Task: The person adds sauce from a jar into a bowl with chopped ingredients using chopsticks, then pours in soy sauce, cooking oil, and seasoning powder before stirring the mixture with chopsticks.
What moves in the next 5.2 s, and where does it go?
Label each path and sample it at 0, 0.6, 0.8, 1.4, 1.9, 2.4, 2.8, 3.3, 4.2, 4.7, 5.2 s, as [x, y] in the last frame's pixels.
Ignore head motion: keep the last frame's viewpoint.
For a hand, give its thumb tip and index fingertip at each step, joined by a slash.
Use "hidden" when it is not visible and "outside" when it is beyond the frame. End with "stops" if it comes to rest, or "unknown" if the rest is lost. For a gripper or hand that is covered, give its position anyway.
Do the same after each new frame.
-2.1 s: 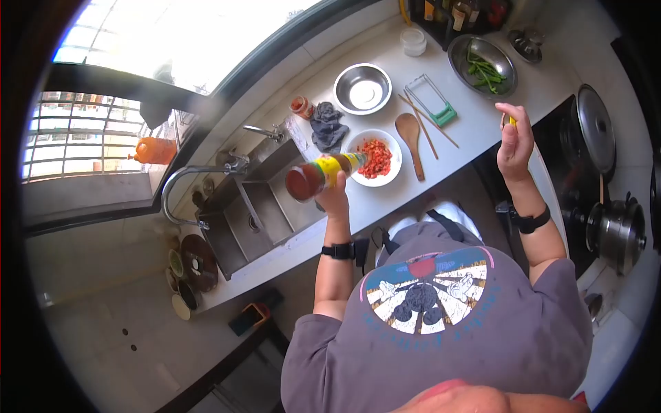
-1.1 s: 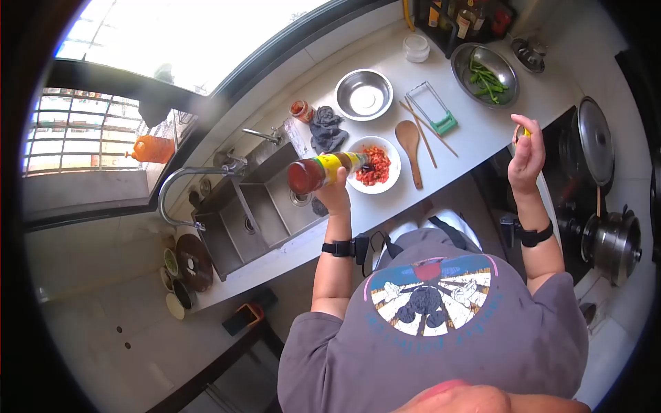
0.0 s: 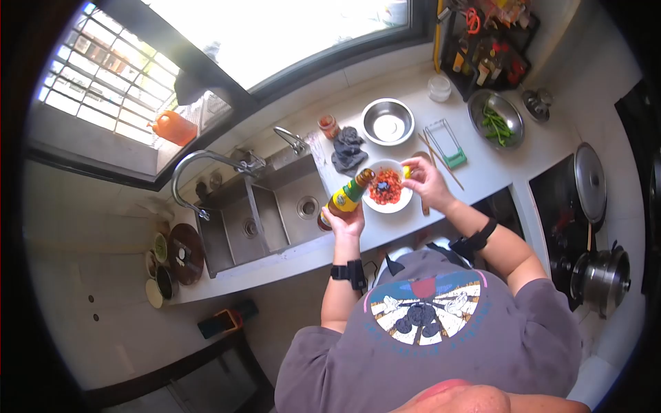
sauce bottle with yellow and green label: [346, 198] [345, 194] [365, 178] [532, 80] [510, 72] [511, 67] [512, 64] [508, 68] stops
yellow bottle cap: [407, 171] [373, 188] [411, 166] [547, 46] [523, 52] hidden hidden hidden hidden hidden hidden
left hand: [319, 206]/[341, 190] [316, 200]/[342, 181] [333, 179]/[364, 164] [422, 137]/[432, 131] [359, 182]/[361, 173] [373, 192]/[368, 187] [332, 261]/[329, 253] [259, 384]/[254, 380] [152, 330]/[151, 327] [144, 278]/[144, 276] [152, 272]/[151, 268]
right hand: [403, 180]/[403, 162] [381, 190]/[367, 177] [396, 174]/[402, 152] [538, 42]/[547, 44] [516, 51]/[522, 50] [507, 48]/[510, 47] [517, 49]/[525, 47] [266, 206]/[269, 197] [249, 176]/[253, 169] [234, 207]/[232, 205] [244, 203]/[240, 203]

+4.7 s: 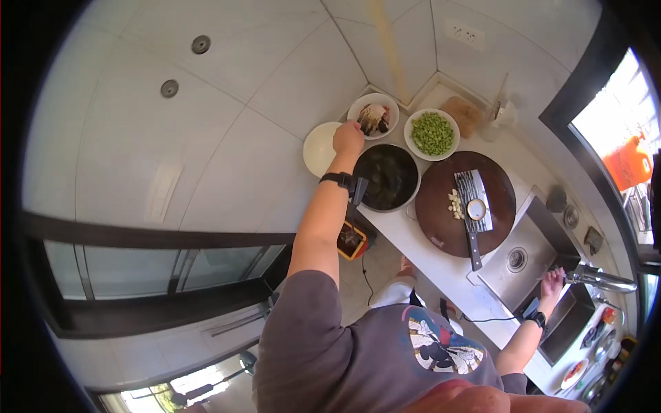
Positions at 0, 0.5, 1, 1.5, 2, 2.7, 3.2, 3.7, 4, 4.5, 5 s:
left hand: [358, 128]/[358, 125] [365, 127]/[367, 118] [379, 116]/[386, 100] outside [585, 282]/[584, 286] [558, 264]/[560, 261] [554, 274]/[557, 262] [517, 304]/[528, 289] [516, 332]/[533, 320] [551, 380]/[561, 368] [561, 369]/[563, 358]
right hand: [558, 268]/[560, 265] [564, 279]/[562, 272] [565, 280]/[564, 274] [565, 271]/[564, 266] [562, 272]/[558, 266] [559, 268]/[558, 263] [602, 284]/[607, 284] [550, 349]/[553, 343] [527, 407]/[531, 399] outside unknown

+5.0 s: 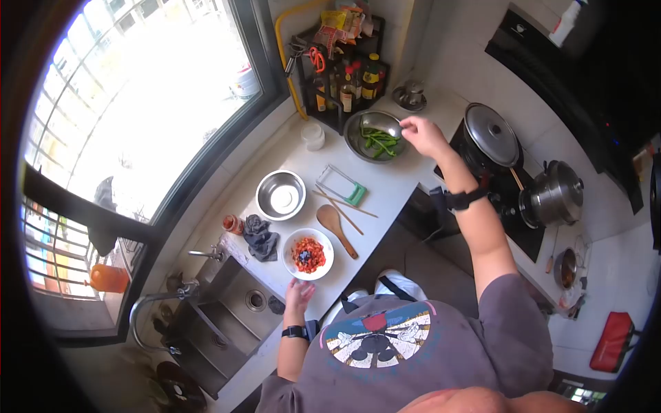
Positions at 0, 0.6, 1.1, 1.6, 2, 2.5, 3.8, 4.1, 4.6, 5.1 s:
dark soy sauce bottle with red flip cap: hidden hidden hidden hidden hidden [375, 62] [299, 240] [289, 257] [293, 282] [303, 272]
red-capped bottle with cream label: [347, 93] [346, 90] [335, 101] [333, 103] [333, 103] [333, 103] [333, 103] hidden hidden hidden
olive-green glass bottle: [335, 90] [335, 90] [335, 90] [335, 90] [335, 90] [335, 90] [354, 91] hidden hidden hidden
left hand: [303, 282]/[296, 275] [310, 300]/[302, 303] [304, 283]/[294, 284] [308, 299]/[298, 300] [310, 299]/[301, 299] [287, 271]/[276, 267] [317, 230]/[289, 233] [309, 247]/[283, 249] [311, 275]/[288, 273] [328, 281]/[302, 269]
right hand: [402, 131]/[401, 124] [347, 96]/[353, 87] [341, 109]/[345, 102] [326, 65]/[326, 63] [333, 74]/[336, 70] [368, 59]/[376, 51] [362, 92]/[363, 88] [340, 82]/[336, 77] [346, 75]/[342, 69] [299, 251]/[280, 250]

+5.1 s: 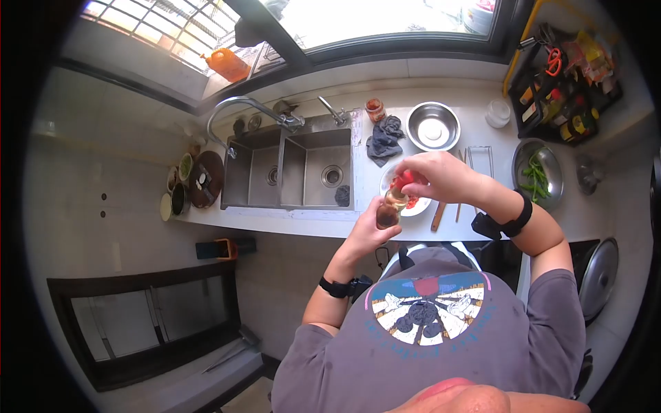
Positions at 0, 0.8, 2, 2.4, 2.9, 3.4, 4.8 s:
dark soy sauce bottle with red flip cap: [393, 202] [383, 202] [381, 206] [386, 203] [387, 205] [385, 197] [376, 197]
left hand: [401, 228]/[394, 198] [385, 218]/[374, 196] [374, 218]/[380, 195] [376, 213]/[385, 193] [375, 215]/[384, 197] [373, 204]/[383, 187] [367, 210]/[373, 188]
right hand: [410, 186]/[398, 169] [395, 166]/[384, 165] [501, 165]/[495, 158] [509, 167]/[503, 159] stops

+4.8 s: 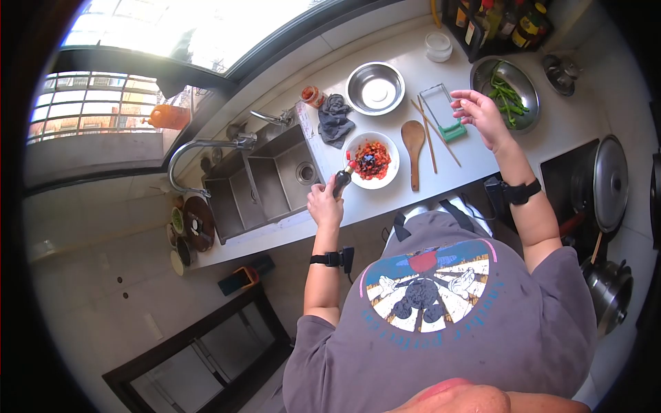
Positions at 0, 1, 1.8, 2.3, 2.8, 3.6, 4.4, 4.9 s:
dark soy sauce bottle with red flip cap: [341, 182] [354, 188] [508, 57] [514, 31] hidden hidden hidden hidden
left hand: [338, 197]/[334, 175] [368, 205]/[360, 171] [406, 136]/[390, 101] [334, 196]/[324, 187] [315, 282]/[299, 278] [391, 407]/[387, 412] [413, 395]/[416, 396] [397, 379]/[399, 377]
right hand: [462, 99]/[452, 93] [342, 180]/[333, 137] [511, 39]/[521, 25] [515, 22]/[522, 16] [533, 19]/[532, 22] [264, 405]/[262, 403] outside [411, 385]/[407, 385]

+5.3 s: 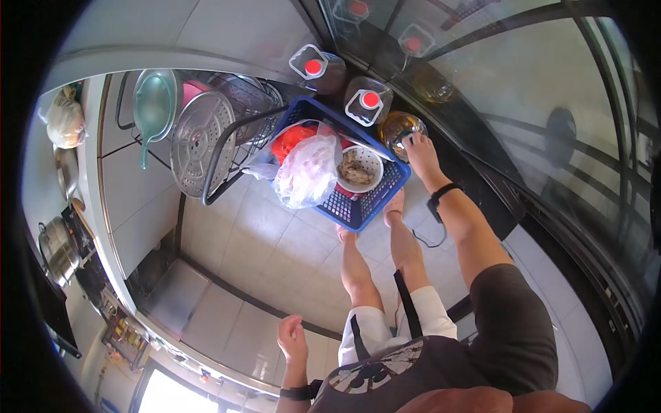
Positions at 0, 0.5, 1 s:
large jug of golden cooking oil: [402, 134] [403, 136] [413, 141]
left hand: [298, 322]/[299, 317] [293, 337]/[292, 333] [295, 344]/[292, 339]
right hand: [410, 143]/[412, 137] [397, 157]/[399, 159] [426, 152]/[423, 149]

